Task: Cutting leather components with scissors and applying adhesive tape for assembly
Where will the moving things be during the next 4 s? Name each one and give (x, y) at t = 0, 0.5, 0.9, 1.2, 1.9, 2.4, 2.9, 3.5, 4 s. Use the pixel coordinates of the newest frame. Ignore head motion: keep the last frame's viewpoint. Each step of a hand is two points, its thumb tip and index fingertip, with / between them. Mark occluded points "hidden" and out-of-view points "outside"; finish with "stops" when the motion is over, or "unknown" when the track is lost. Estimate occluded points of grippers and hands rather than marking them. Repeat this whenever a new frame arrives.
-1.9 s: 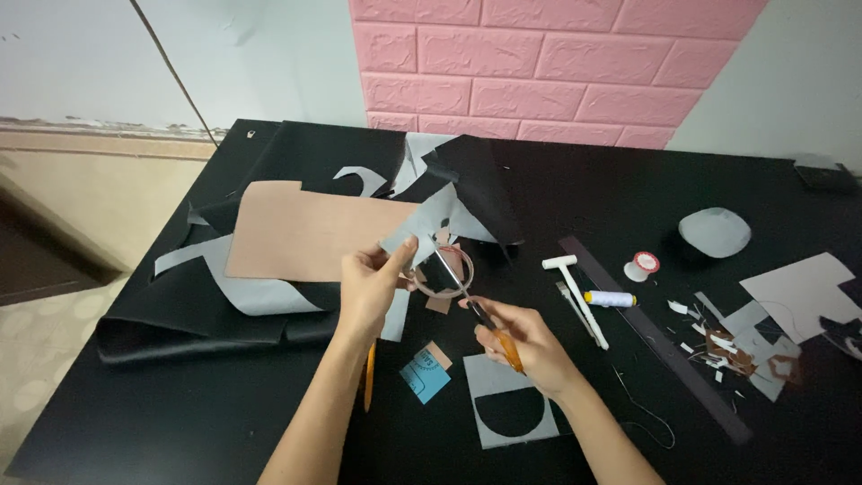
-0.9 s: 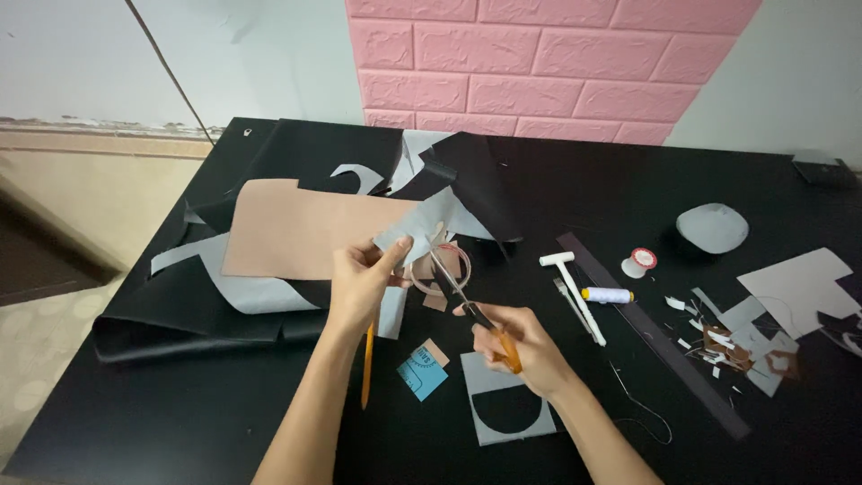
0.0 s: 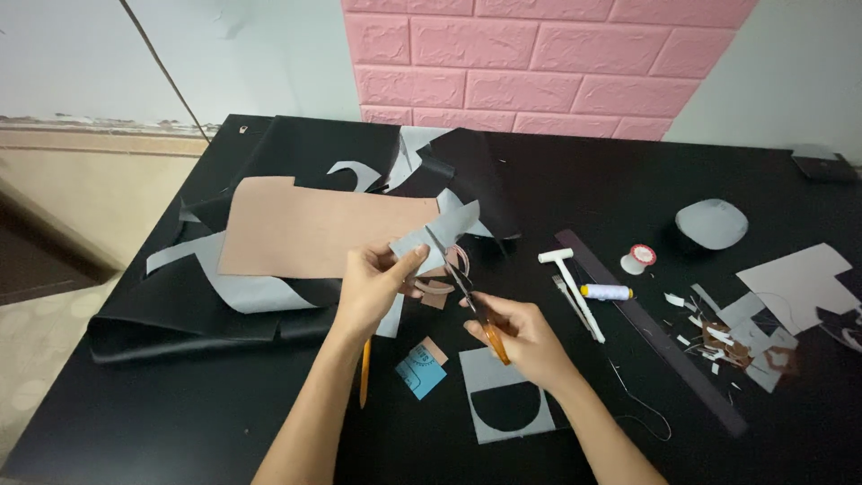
orange-handled scissors: (470, 299) (477, 301) (474, 295) (483, 289) (750, 285) (538, 256) (528, 264) stops
small gray-backed black leather piece: (428, 242) (438, 264) (436, 263) (443, 266) (439, 260) (465, 273) (486, 293) (483, 292) (486, 303)
left hand: (427, 251)/(423, 258) (454, 265)/(449, 269) (449, 262)/(446, 264) (454, 262)/(451, 265) (439, 253)/(448, 262) (467, 282)/(466, 263) (478, 284)/(482, 276) (491, 304)/(486, 283) (491, 303)/(490, 289)
right hand: (467, 325)/(461, 300) (473, 325)/(485, 279) (467, 325)/(469, 285) (482, 311)/(487, 272) (743, 272)/(819, 310) (510, 290)/(528, 250) (498, 298)/(514, 259) (489, 303)/(500, 260) (498, 300)/(510, 259)

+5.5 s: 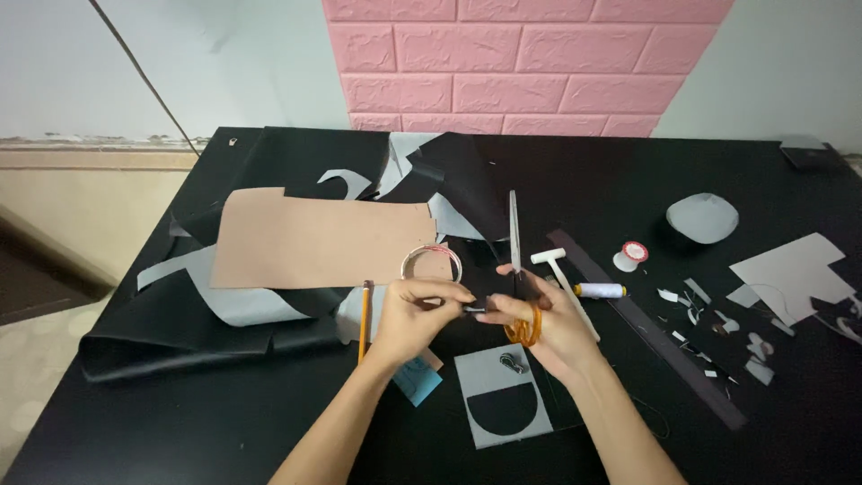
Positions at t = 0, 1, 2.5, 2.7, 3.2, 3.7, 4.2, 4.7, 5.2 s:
orange-handled scissors: (517, 273) (512, 279) (513, 281) (511, 284) (518, 280) (525, 275) (475, 308) (471, 305) (470, 303)
small gray-backed black leather piece: (475, 307) (480, 314) (484, 320) (486, 323) (490, 319) (490, 310) (428, 253) (443, 262) (441, 263)
left hand: (467, 302)/(475, 291) (475, 310)/(478, 298) (479, 335)/(483, 319) (482, 330)/(485, 316) (495, 313)/(495, 312) (489, 319)/(486, 304) (435, 260)/(434, 256) (448, 268)/(448, 268) (452, 268)/(450, 270)
right hand: (490, 304)/(493, 273) (487, 321)/(495, 282) (490, 337)/(498, 293) (490, 340)/(496, 292) (492, 332)/(499, 290) (497, 319)/(505, 279) (459, 344)/(468, 298) (447, 336)/(462, 295) (450, 334)/(462, 299)

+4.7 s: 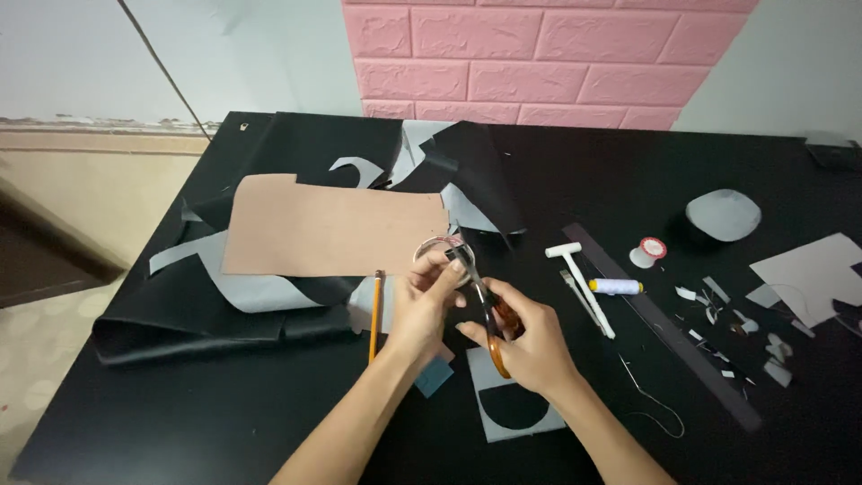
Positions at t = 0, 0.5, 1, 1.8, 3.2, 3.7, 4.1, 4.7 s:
orange-handled scissors: (483, 299) (483, 296) (484, 296) (487, 293) (480, 319) (491, 299) stops
small gray-backed black leather piece: (457, 255) (454, 255) (455, 256) (464, 261) (442, 287) (466, 275) (466, 267) (473, 275)
left hand: (462, 261)/(461, 261) (465, 261)/(463, 263) (466, 264)/(464, 264) (470, 266)/(468, 267) (450, 310)/(447, 297) (466, 262)/(470, 268) (466, 262)/(465, 263) (472, 276)/(472, 270)
right hand: (459, 330)/(474, 288) (462, 328)/(475, 292) (462, 329)/(478, 295) (465, 323)/(480, 298) (472, 350)/(480, 323) (465, 319)/(473, 306) (459, 325)/(471, 307) (466, 330)/(480, 307)

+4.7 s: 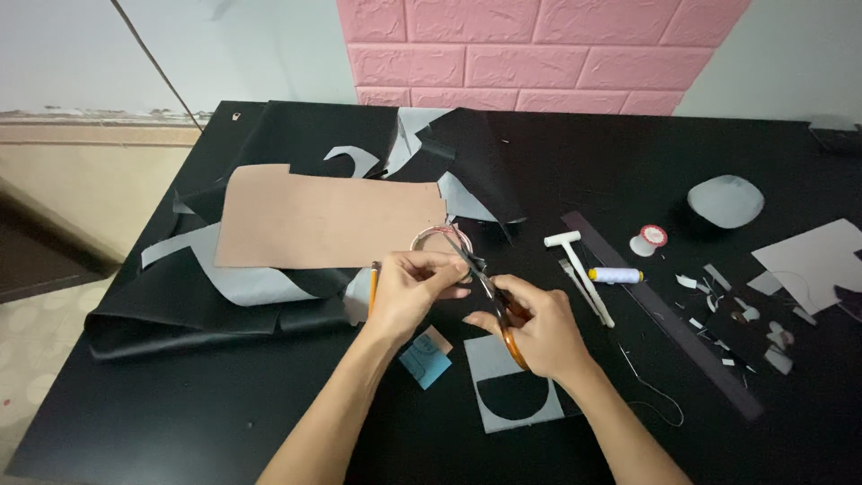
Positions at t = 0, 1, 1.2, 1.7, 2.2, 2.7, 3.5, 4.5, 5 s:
orange-handled scissors: (490, 294) (491, 303) (489, 301) (533, 268) (538, 260) (531, 269) (516, 275) (489, 299) (490, 296)
small gray-backed black leather piece: (471, 267) (473, 274) (472, 275) (470, 276) (494, 280) (493, 297) (472, 258) stops
left hand: (471, 267)/(470, 261) (469, 277)/(468, 263) (468, 278)/(468, 263) (474, 277)/(473, 261) (495, 284)/(490, 268) (486, 305)/(491, 292) (471, 263)/(471, 262) (474, 258)/(477, 261) (474, 262)/(478, 263)
right hand: (465, 322)/(478, 298) (462, 325)/(479, 315) (463, 324)/(482, 317) (495, 289)/(511, 279) (495, 296)/(513, 270) (498, 312)/(508, 280) (486, 302)/(497, 271) (461, 314)/(470, 298) (459, 303)/(461, 303)

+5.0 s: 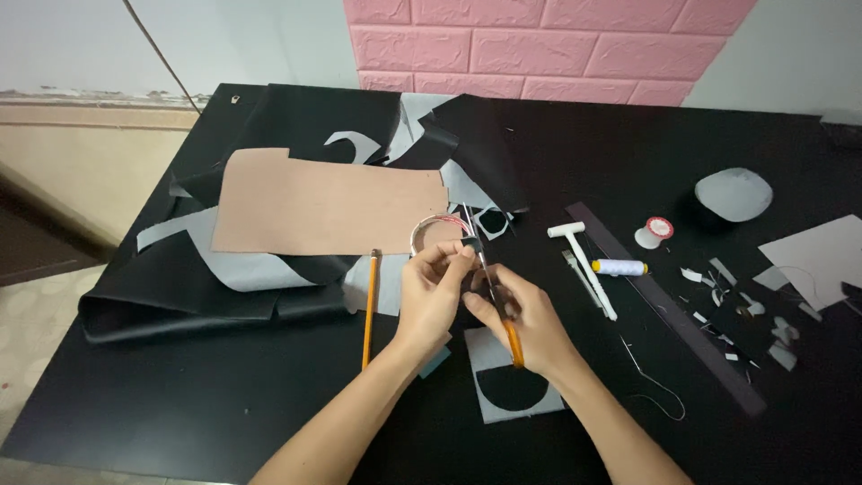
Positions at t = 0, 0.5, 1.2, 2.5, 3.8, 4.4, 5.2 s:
orange-handled scissors: (490, 286) (489, 286) (490, 283) (489, 283) (485, 292) (487, 290) (529, 281)
small gray-backed black leather piece: (471, 245) (470, 244) (476, 250) (473, 262) (458, 275) (434, 249) hidden
left hand: (474, 250)/(478, 252) (472, 247)/(475, 248) (483, 252)/(486, 252) (469, 266)/(466, 268) (458, 281)/(459, 282) (432, 257)/(438, 260) (439, 271)/(434, 264)
right hand: (458, 292)/(461, 292) (465, 299)/(473, 298) (465, 307)/(483, 293) (465, 318)/(481, 294) (470, 330)/(485, 312) (471, 320)/(487, 305) (550, 316)/(537, 279)

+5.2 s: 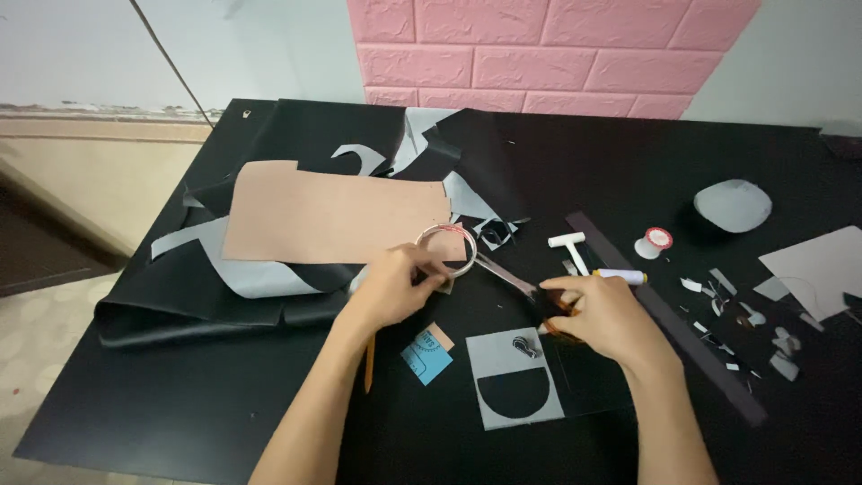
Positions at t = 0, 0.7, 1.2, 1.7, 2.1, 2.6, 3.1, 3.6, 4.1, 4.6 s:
small gray-backed black leather piece: hidden hidden hidden (508, 286) (506, 291) (494, 342) (495, 349) stops
left hand: (444, 280)/(440, 274) (438, 255)/(441, 249) (480, 268)/(477, 234) (496, 290)/(498, 280) (490, 274)/(494, 271) (486, 337)/(492, 327) (489, 331)/(485, 335) (482, 345)/(487, 332) (482, 347)/(487, 328) (484, 354)/(488, 334)
right hand: (553, 326)/(540, 289) (490, 245)/(496, 238) (519, 253)/(514, 254) (515, 283)/(514, 282) (511, 307)/(513, 297) (522, 301)/(522, 290) (542, 281)/(541, 275) (514, 363)/(506, 342) stops

